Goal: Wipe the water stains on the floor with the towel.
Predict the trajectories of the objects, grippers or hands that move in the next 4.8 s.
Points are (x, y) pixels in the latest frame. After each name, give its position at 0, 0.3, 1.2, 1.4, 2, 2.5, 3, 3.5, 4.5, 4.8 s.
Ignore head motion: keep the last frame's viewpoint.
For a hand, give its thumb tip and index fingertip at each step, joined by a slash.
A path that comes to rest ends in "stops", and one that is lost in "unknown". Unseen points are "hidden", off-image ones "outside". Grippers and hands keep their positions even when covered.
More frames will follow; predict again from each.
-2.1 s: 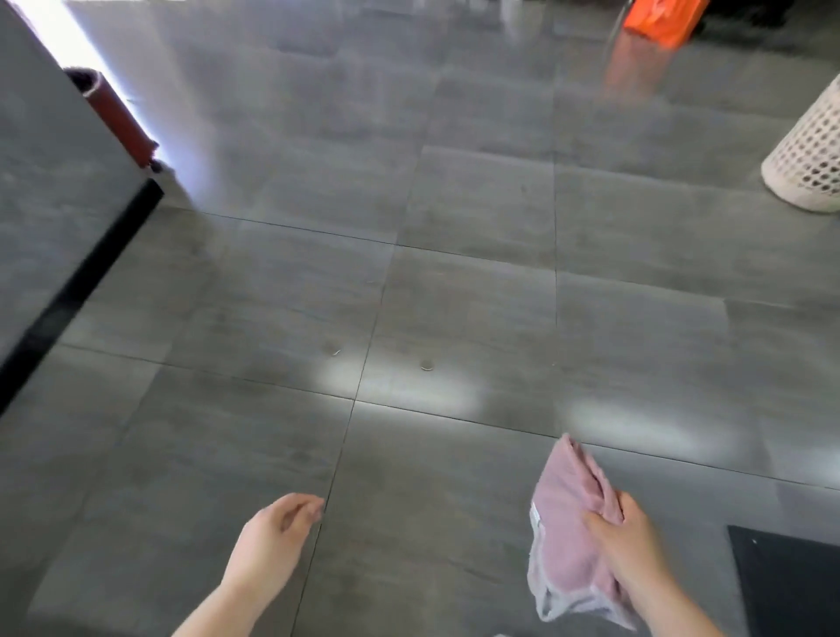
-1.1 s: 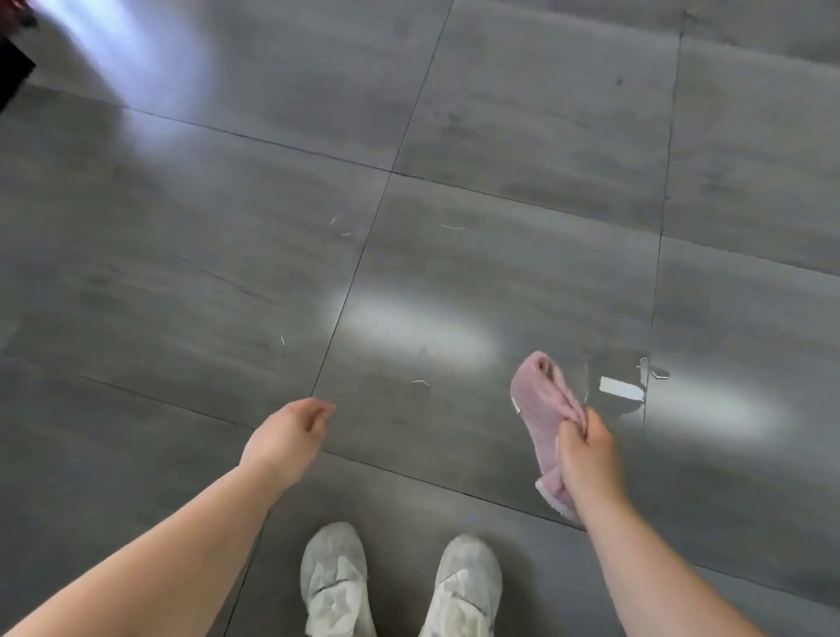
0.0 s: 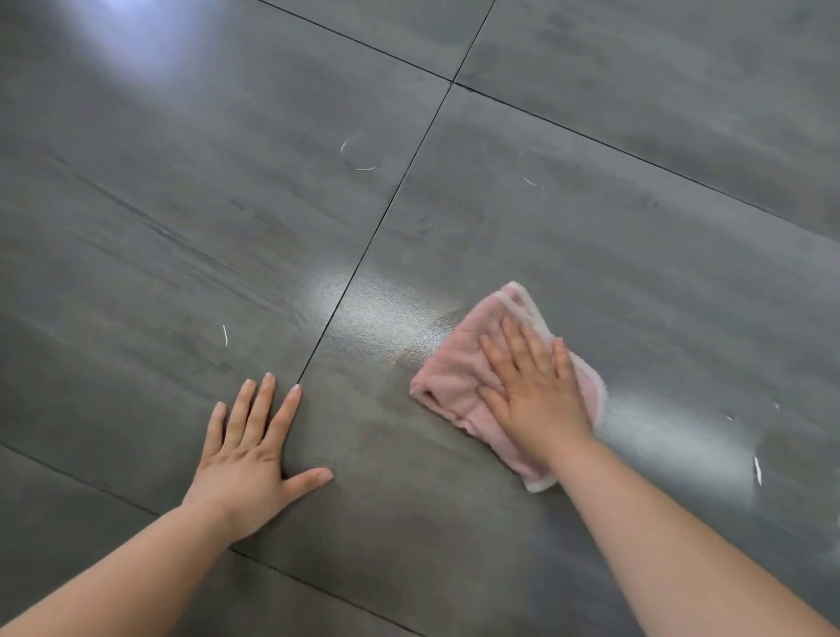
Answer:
pink towel with white trim: (505, 384) (450, 509) (525, 423) (524, 436) (378, 389) (211, 298) (211, 347) (294, 397) (438, 355) (495, 382)
left hand: (321, 474)/(273, 369) (328, 472)/(281, 372) (303, 466)/(263, 369) (229, 425)/(196, 379) (115, 434)/(64, 385) (99, 445)/(63, 379) (123, 433)/(71, 383) (133, 435)/(66, 389) (137, 434)/(71, 387) (214, 439)/(208, 419)
right hand: (481, 394)/(480, 328) (421, 536)/(401, 464) (491, 435)/(487, 395) (485, 424)/(477, 365) (325, 437)/(337, 381) (160, 313)/(148, 284) (164, 383)/(155, 346) (256, 443)/(253, 399) (407, 384)/(405, 349) (467, 420)/(450, 396)

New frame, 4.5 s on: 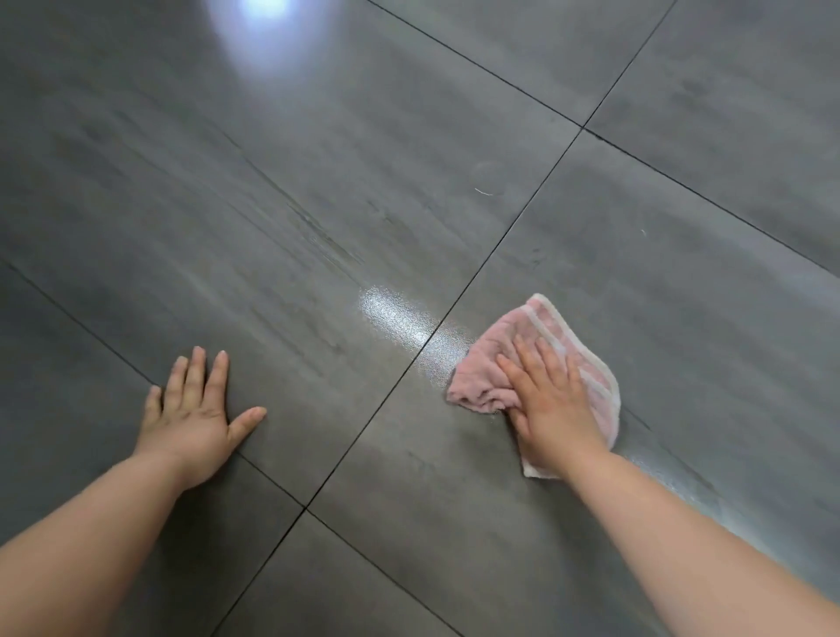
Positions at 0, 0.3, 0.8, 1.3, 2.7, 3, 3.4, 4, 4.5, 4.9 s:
pink towel with white trim: (538, 381) (595, 419) outside outside (780, 513) outside (771, 468) outside (801, 587) (829, 538)
left hand: (261, 393)/(216, 340) (337, 413)/(319, 394) (661, 502)/(643, 425) (677, 522)/(686, 449) (690, 526)/(635, 450) (624, 461)/(583, 375) (596, 450)/(579, 372) (594, 450)/(579, 372) (623, 469)/(591, 371) (616, 469)/(585, 371)
right hand: (505, 403)/(502, 368) (562, 450)/(544, 423) outside outside (707, 512)/(736, 468) outside (697, 458)/(729, 422) outside (728, 613)/(740, 555) (740, 502)/(786, 479)

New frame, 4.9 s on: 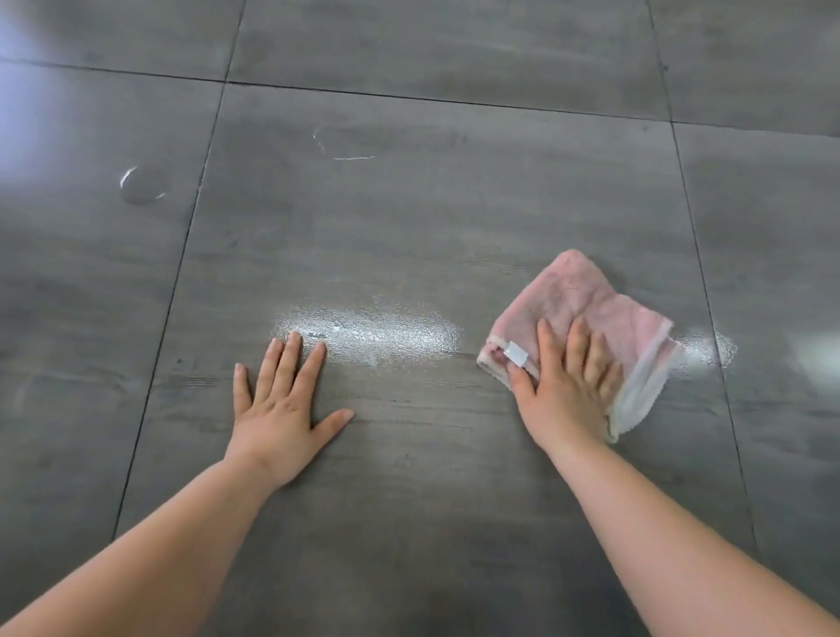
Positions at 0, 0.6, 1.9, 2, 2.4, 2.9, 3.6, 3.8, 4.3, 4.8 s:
pink towel with white trim: (581, 341) (582, 383) (431, 346) (401, 353) (395, 357) hidden outside outside (333, 82) (410, 140)
left hand: (348, 409)/(315, 324) (309, 406)/(271, 334) (288, 418)/(247, 341) (306, 410)/(260, 341) (136, 464)/(156, 474) unknown
right hand: (510, 355)/(540, 310) (525, 433)/(541, 389) (400, 405)/(392, 382) (367, 418)/(363, 402) (397, 289)/(406, 346) unknown

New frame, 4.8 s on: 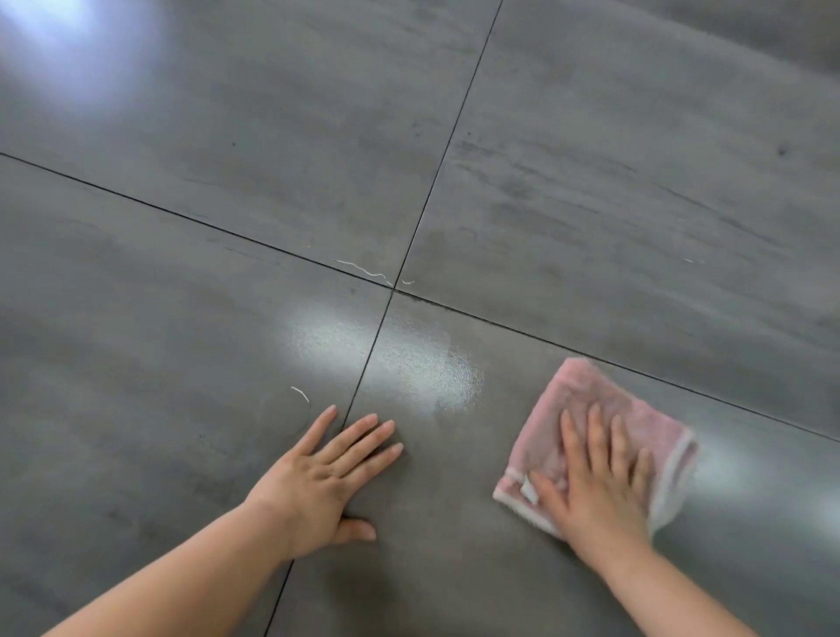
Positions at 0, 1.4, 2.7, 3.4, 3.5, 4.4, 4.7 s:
pink towel with white trim: (600, 449) (476, 474) (289, 320) (329, 349) (364, 418) (259, 428) (384, 376)
left hand: (383, 520)/(400, 422) (206, 448)/(177, 397) (108, 450)/(117, 414) (109, 449)/(121, 417) (106, 449)/(121, 414) (131, 473)/(128, 436) (76, 440)/(75, 373)
right hand: (525, 450)/(554, 407) (430, 522)/(419, 458) (228, 365)/(232, 314) (268, 378)/(283, 348) (323, 483)/(312, 424) (228, 465)/(217, 450) (382, 349)/(371, 327)

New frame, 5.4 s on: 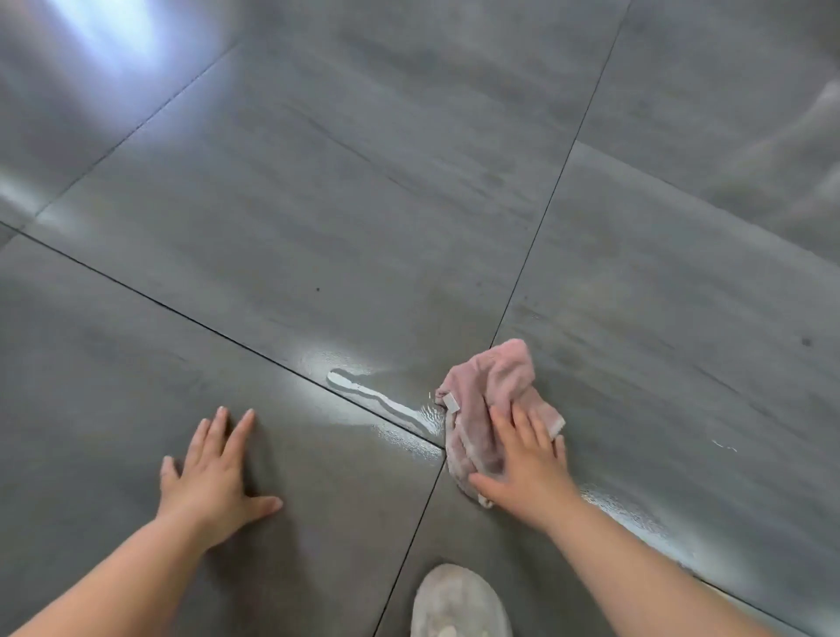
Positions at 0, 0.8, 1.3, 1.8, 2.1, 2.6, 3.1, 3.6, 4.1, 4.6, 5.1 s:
pink towel with white trim: (496, 414) (475, 415) (300, 325) (363, 270) (274, 384) (479, 411) (513, 363) (511, 333) (267, 414) (306, 470) (667, 523)
left hand: (286, 485)/(246, 397) (279, 442)/(202, 392) (208, 420)/(157, 403) (190, 435)/(168, 418) (181, 434)/(151, 406) (196, 431)/(149, 402) (283, 456)/(238, 410) (214, 473)/(155, 437) (136, 509)/(62, 486) (146, 508)/(75, 487) (281, 473)/(236, 415)
right hand: (462, 464)/(495, 387) (479, 485)/(452, 405) (282, 389)/(278, 336) (334, 309)/(353, 273) (287, 443)/(267, 407) (420, 441)/(448, 386) (473, 395)/(484, 340) (459, 330)/(491, 301) (250, 471)/(258, 450) (298, 561)/(303, 515) (598, 523)/(612, 482)

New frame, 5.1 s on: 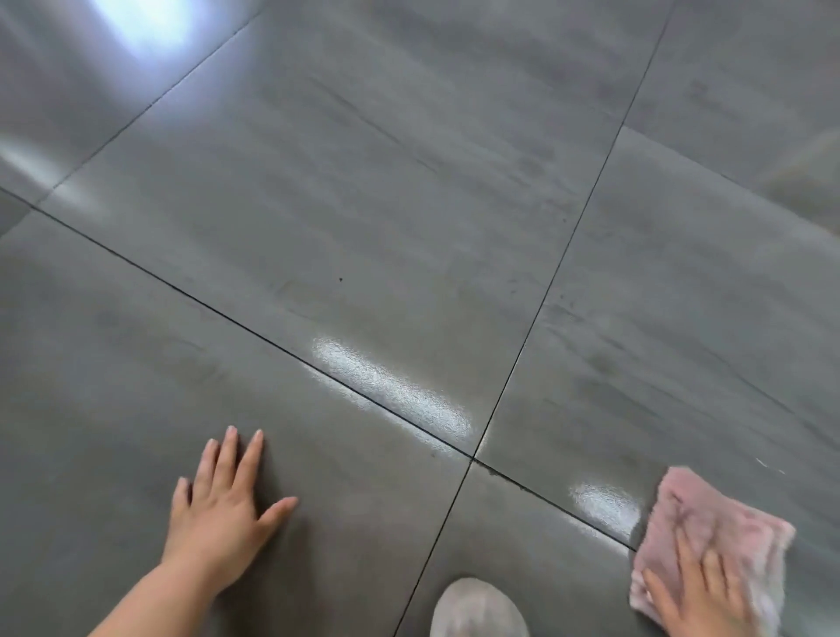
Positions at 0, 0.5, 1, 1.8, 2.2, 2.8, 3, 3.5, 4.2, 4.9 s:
pink towel with white trim: (711, 552) (465, 367) (743, 589) outside hidden outside outside outside outside (811, 424)
left hand: (298, 474)/(252, 410) (307, 459)/(274, 408) (457, 454)/(434, 379) unknown
right hand: (633, 546)/(647, 500) (414, 412)/(417, 357) (676, 581)/(705, 535) outside unknown

